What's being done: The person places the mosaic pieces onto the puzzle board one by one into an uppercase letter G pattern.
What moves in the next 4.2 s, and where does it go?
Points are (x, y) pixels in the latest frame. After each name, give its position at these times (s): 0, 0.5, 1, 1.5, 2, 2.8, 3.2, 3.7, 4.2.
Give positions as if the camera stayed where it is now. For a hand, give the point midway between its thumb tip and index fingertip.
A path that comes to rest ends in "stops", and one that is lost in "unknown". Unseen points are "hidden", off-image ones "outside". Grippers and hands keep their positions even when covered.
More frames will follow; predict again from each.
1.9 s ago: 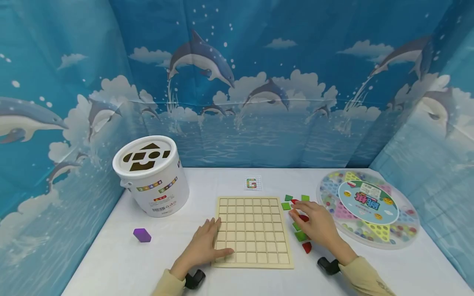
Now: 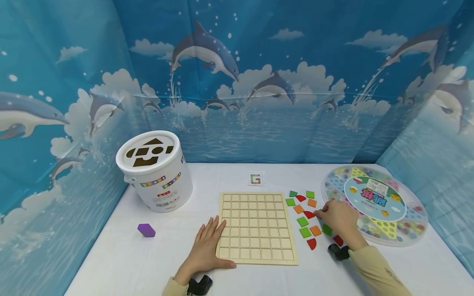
dark green quarter-circle tile: (320, 211) (321, 211) (319, 207) (279, 197) (249, 200) (235, 206) stops
right hand: (327, 215) (326, 214) (325, 211) (285, 198) (256, 200) (243, 204) (244, 204) (245, 203) (254, 198)

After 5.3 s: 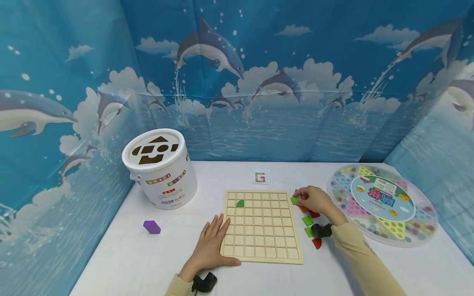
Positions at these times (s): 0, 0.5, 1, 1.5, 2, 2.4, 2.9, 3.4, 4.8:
light green square tile: (295, 200) (297, 200) (297, 200) (285, 196) (265, 197) (252, 201) stops
right hand: (302, 199) (303, 200) (304, 201) (293, 196) (272, 199) (260, 201) (256, 201) (259, 201) (293, 197)

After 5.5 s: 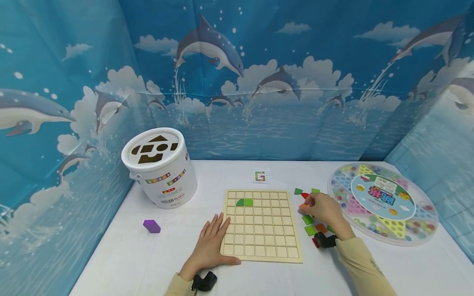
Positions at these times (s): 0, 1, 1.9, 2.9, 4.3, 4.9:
orange square tile: (304, 207) (303, 206) (284, 200) (258, 202) stops
right hand: (311, 209) (309, 207) (289, 201) (265, 201) (267, 201) (280, 195)

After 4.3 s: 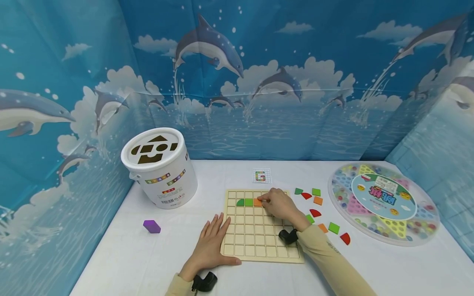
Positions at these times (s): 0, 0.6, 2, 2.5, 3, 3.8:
right hand: (267, 201) (280, 195) (304, 191) (304, 190) (305, 191) (297, 186)

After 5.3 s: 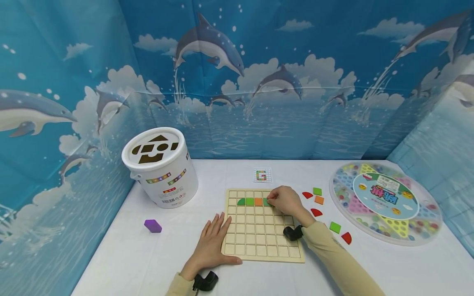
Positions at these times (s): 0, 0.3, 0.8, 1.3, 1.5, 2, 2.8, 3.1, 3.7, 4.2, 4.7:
light green square tile: hidden hidden hidden (309, 218) (309, 218) (309, 218) (308, 217) (307, 217) (268, 210) (245, 209) (241, 210)
right hand: (275, 201) (276, 202) (277, 202) (304, 200) (318, 206) (316, 218) (315, 217) (314, 217) (275, 212) (254, 209) (249, 208)

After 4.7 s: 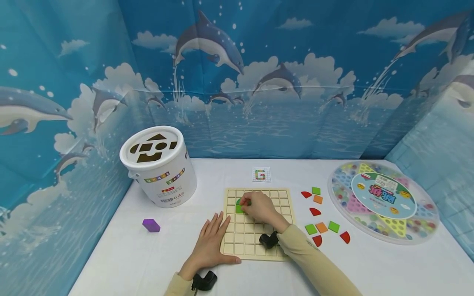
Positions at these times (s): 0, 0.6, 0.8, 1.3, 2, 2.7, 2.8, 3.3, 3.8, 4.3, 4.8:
orange square tile: (321, 228) (321, 228) (321, 228) (321, 227) (321, 226) (321, 225) (321, 225) (320, 222) (283, 217) (250, 217) (240, 218)
right hand: (248, 208) (248, 208) (249, 210) (275, 206) (324, 229) (327, 226) (327, 226) (324, 222) (290, 218) (257, 217) (248, 217)

